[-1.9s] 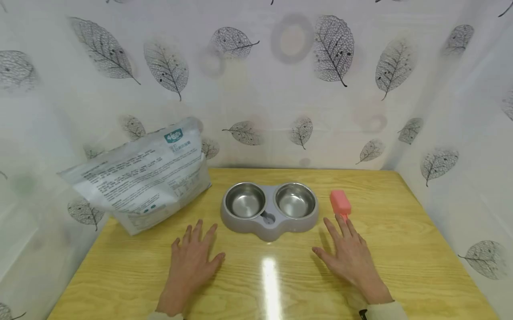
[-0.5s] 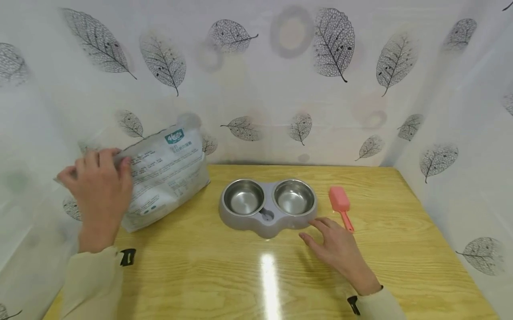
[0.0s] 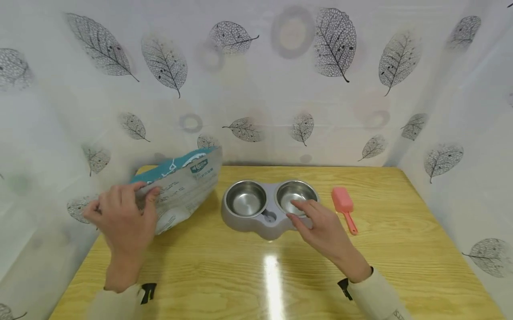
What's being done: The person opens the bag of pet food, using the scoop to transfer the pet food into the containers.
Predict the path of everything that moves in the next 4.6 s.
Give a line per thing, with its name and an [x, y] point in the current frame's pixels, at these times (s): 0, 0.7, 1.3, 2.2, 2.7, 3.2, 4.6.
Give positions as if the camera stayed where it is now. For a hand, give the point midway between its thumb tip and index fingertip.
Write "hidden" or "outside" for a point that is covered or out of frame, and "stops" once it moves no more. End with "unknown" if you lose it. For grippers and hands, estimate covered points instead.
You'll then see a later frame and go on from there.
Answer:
teal and white pet food bag: [160, 191] [174, 200] [175, 197] [169, 198] stops
left hand: [147, 186] [170, 222] [168, 223] [184, 230] [189, 229] stops
right hand: [289, 212] [232, 198] [228, 205] [225, 203] [220, 223] [210, 227] [210, 228]

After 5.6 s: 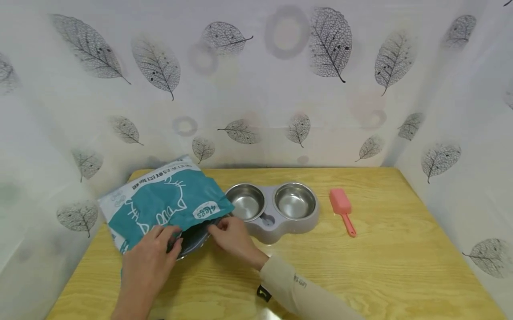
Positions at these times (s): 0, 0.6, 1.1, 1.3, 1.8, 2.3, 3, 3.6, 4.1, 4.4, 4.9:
pink plastic scoop: [341, 206] [341, 206] [341, 206] [341, 206] [341, 206] [341, 206] [341, 206] [339, 202] [344, 206] [349, 204] [316, 197]
left hand: [181, 238] [174, 235] [182, 231] [190, 225] [175, 198] [168, 190] [163, 186] stops
right hand: [212, 234] [216, 235] [229, 236] [236, 229] [235, 229] [231, 229] [255, 223] [339, 210] [350, 223] [355, 219] [323, 210]

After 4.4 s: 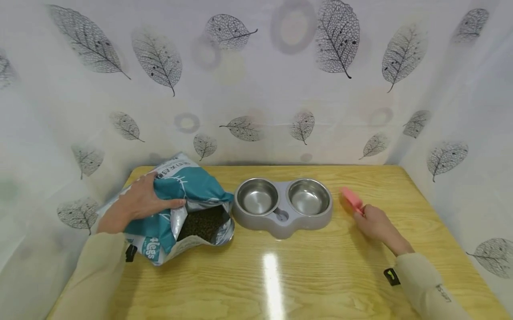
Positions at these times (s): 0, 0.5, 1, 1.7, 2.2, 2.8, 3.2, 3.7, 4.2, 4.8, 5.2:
pink plastic scoop: [354, 203] [321, 196] [244, 230] [223, 231] [219, 231] [221, 228] [236, 222] [259, 205] [271, 197] [268, 193] [267, 192]
right hand: [359, 218] [328, 209] [254, 239] [230, 237] [224, 236] [233, 236] [249, 232] [269, 217] [278, 209] stops

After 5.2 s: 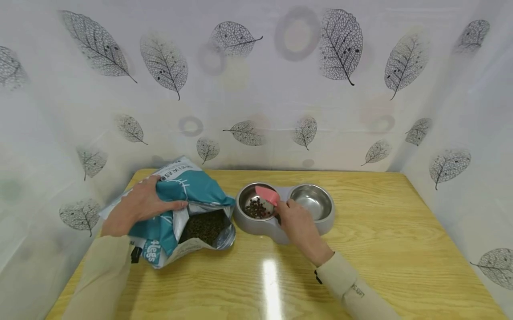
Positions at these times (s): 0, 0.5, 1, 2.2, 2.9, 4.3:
pink plastic scoop: [269, 196] [244, 223] [225, 226] [223, 235] [222, 235] [270, 197]
right hand: [278, 212] [256, 232] [235, 237] [232, 244] [234, 245] [276, 210]

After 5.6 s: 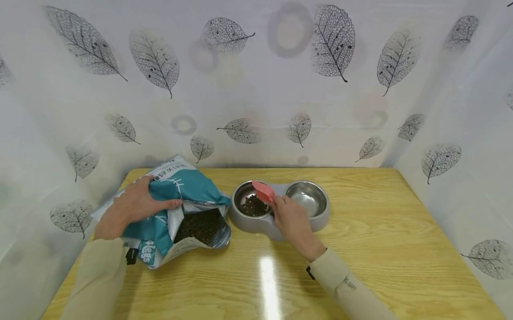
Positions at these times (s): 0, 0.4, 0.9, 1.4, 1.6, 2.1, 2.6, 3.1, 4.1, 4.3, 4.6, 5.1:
pink plastic scoop: [265, 194] [254, 206] [230, 233] [225, 240] [223, 239] [218, 234] [218, 236] [221, 234] [233, 220] [239, 213] [256, 200] [269, 195]
right hand: [272, 206] [266, 218] [244, 240] [239, 244] [236, 241] [227, 235] [232, 239] [238, 239] [249, 231] [253, 226] [266, 211] [275, 206]

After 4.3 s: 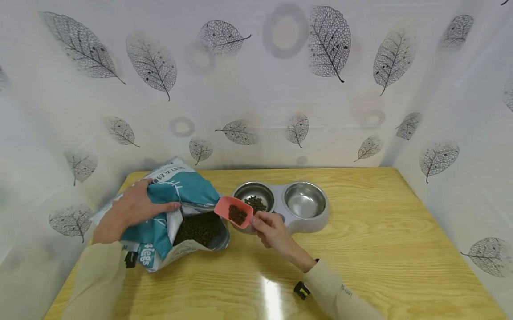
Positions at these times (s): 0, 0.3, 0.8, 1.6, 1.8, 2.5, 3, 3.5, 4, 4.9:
pink plastic scoop: [236, 213] [254, 201] [267, 196] [268, 192] [261, 195] [230, 230] [221, 232] [215, 236] [214, 236] [224, 219]
right hand: [251, 226] [264, 212] [273, 207] [273, 205] [270, 206] [244, 237] [231, 244] [224, 242] [227, 242] [241, 230]

